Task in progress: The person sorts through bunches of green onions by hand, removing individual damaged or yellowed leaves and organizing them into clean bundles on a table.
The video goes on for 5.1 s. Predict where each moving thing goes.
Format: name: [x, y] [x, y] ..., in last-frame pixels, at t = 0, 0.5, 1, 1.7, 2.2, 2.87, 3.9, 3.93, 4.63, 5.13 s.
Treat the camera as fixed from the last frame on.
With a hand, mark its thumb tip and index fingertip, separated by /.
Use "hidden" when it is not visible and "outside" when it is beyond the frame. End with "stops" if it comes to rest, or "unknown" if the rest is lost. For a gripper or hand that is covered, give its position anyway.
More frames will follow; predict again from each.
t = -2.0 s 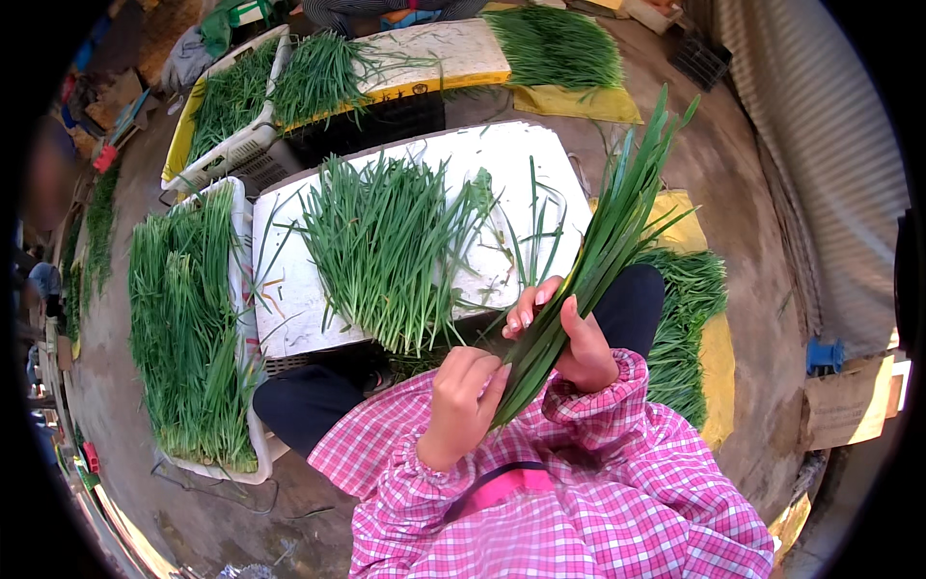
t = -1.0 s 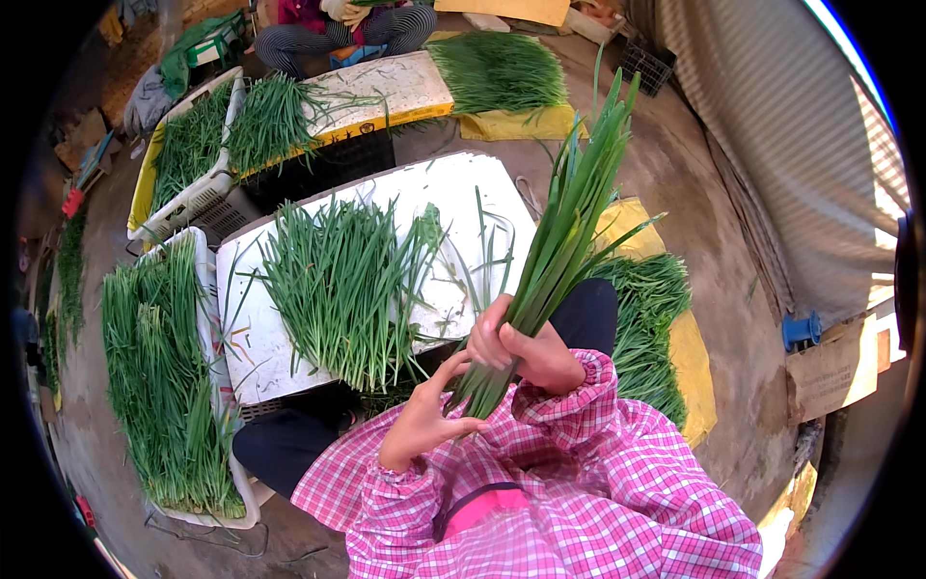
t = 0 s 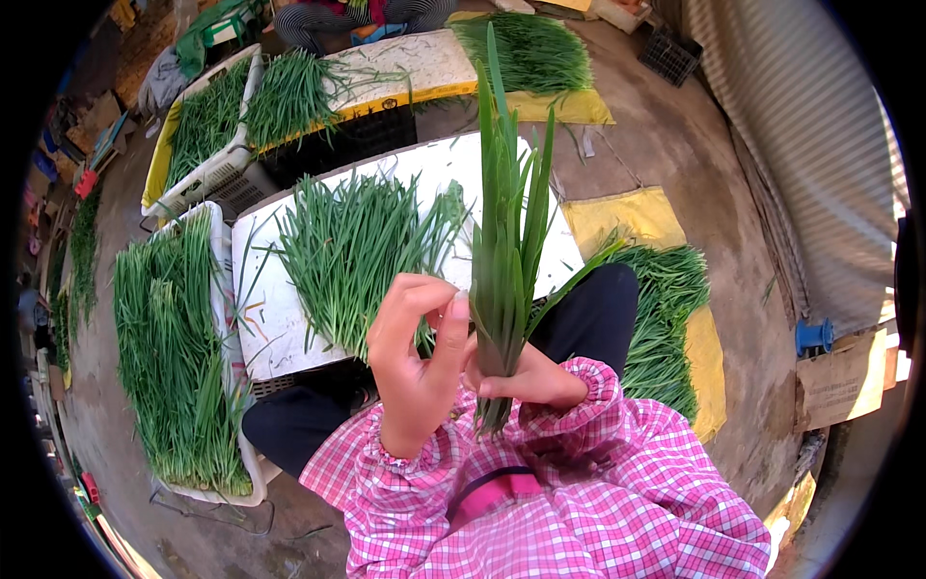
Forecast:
bunch of green onions: [505, 268] [522, 278] [522, 278] [521, 280] [496, 280] [374, 302] [406, 310] [408, 310] [383, 287] [381, 297]
left hand: [460, 301]/[452, 305] [425, 321]/[437, 323] [448, 351]/[448, 331] [424, 423]/[430, 403] [419, 407]/[434, 387] [391, 390]/[334, 348] [369, 424]/[385, 406] [370, 423]/[384, 407] [505, 374]/[493, 340] [486, 357]/[481, 343]
right hand: [471, 389]/[457, 370] [486, 390]/[465, 361] [488, 393]/[468, 367] [485, 393]/[471, 370] [474, 396]/[459, 378] [451, 319]/[430, 285] [492, 319]/[472, 289] [493, 319]/[475, 289] [411, 360]/[424, 318] [454, 358]/[442, 333]

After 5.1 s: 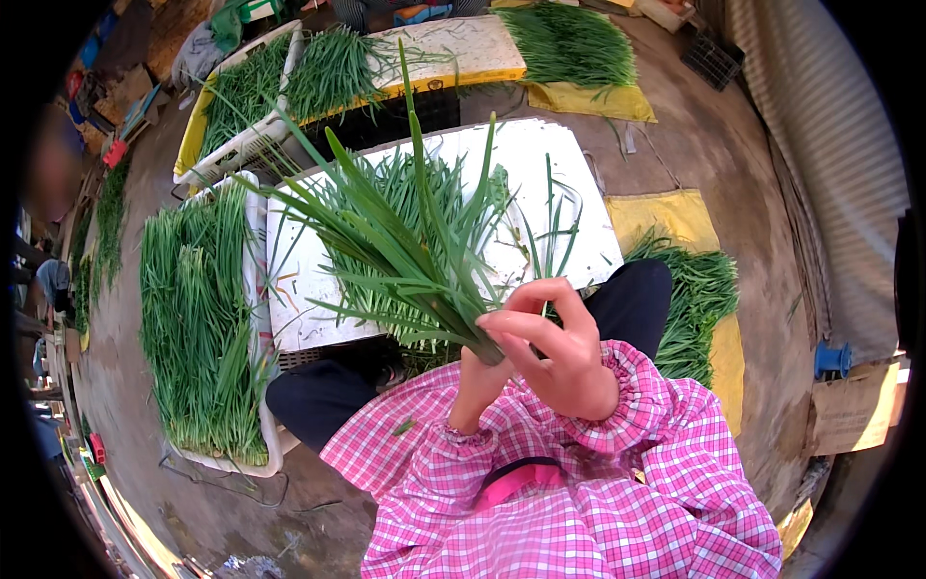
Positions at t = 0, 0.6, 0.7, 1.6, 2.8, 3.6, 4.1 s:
bunch of green onions: [427, 275] [422, 274] [430, 277] [421, 299] [435, 319] [444, 341] [443, 349]
right hand: [500, 340]/[494, 314] [470, 343]/[466, 306] [473, 346]/[470, 309] [566, 357]/[557, 341] [582, 301]/[579, 289] [475, 331]/[487, 307] [484, 336]/[491, 323]

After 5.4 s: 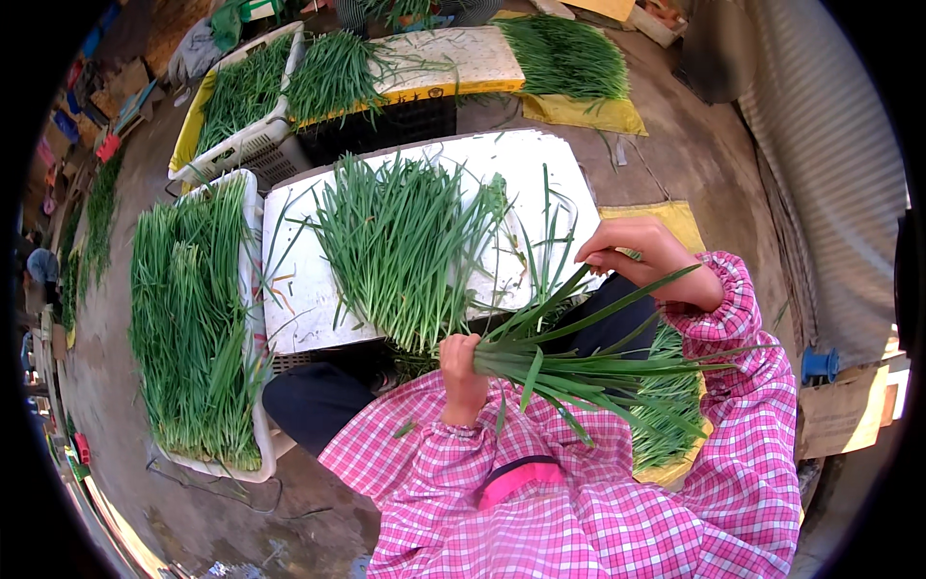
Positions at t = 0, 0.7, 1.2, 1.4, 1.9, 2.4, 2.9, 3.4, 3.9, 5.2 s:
bunch of green onions: [564, 362] [582, 360] [572, 356] [567, 356] [475, 319] [530, 318] [617, 225] [626, 242] [606, 289] [599, 259]
left hand: [484, 349]/[479, 336] [496, 355]/[497, 339] [496, 356]/[501, 338] [489, 357]/[490, 337] [482, 345]/[475, 333] [469, 335]/[463, 312] [509, 336]/[486, 311] [520, 336]/[514, 330] [538, 320]/[538, 332] [529, 339]/[528, 319]
right hand: [593, 264]/[585, 257] [612, 240]/[592, 230] [600, 314]/[579, 294] [630, 256]/[608, 247] [544, 333]/[530, 314] [499, 336]/[488, 281] [564, 227]/[558, 229] [615, 224]/[612, 229] [593, 279]/[583, 284] [585, 273]/[567, 274]

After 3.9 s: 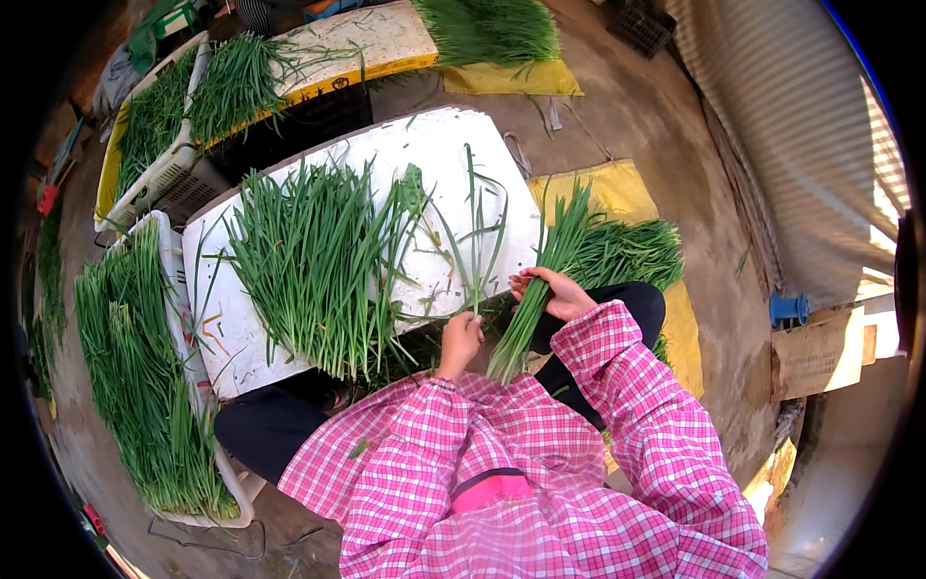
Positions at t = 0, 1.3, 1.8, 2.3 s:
bunch of green onions: [547, 275] [530, 254] [492, 243] [523, 265]
left hand: [477, 317]/[479, 328] [463, 350]/[460, 328] [365, 341]/[353, 315] [504, 383]/[485, 328]
right hand: [531, 266]/[520, 272] [514, 272]/[495, 275] [481, 320]/[462, 327] [477, 371]/[450, 371]

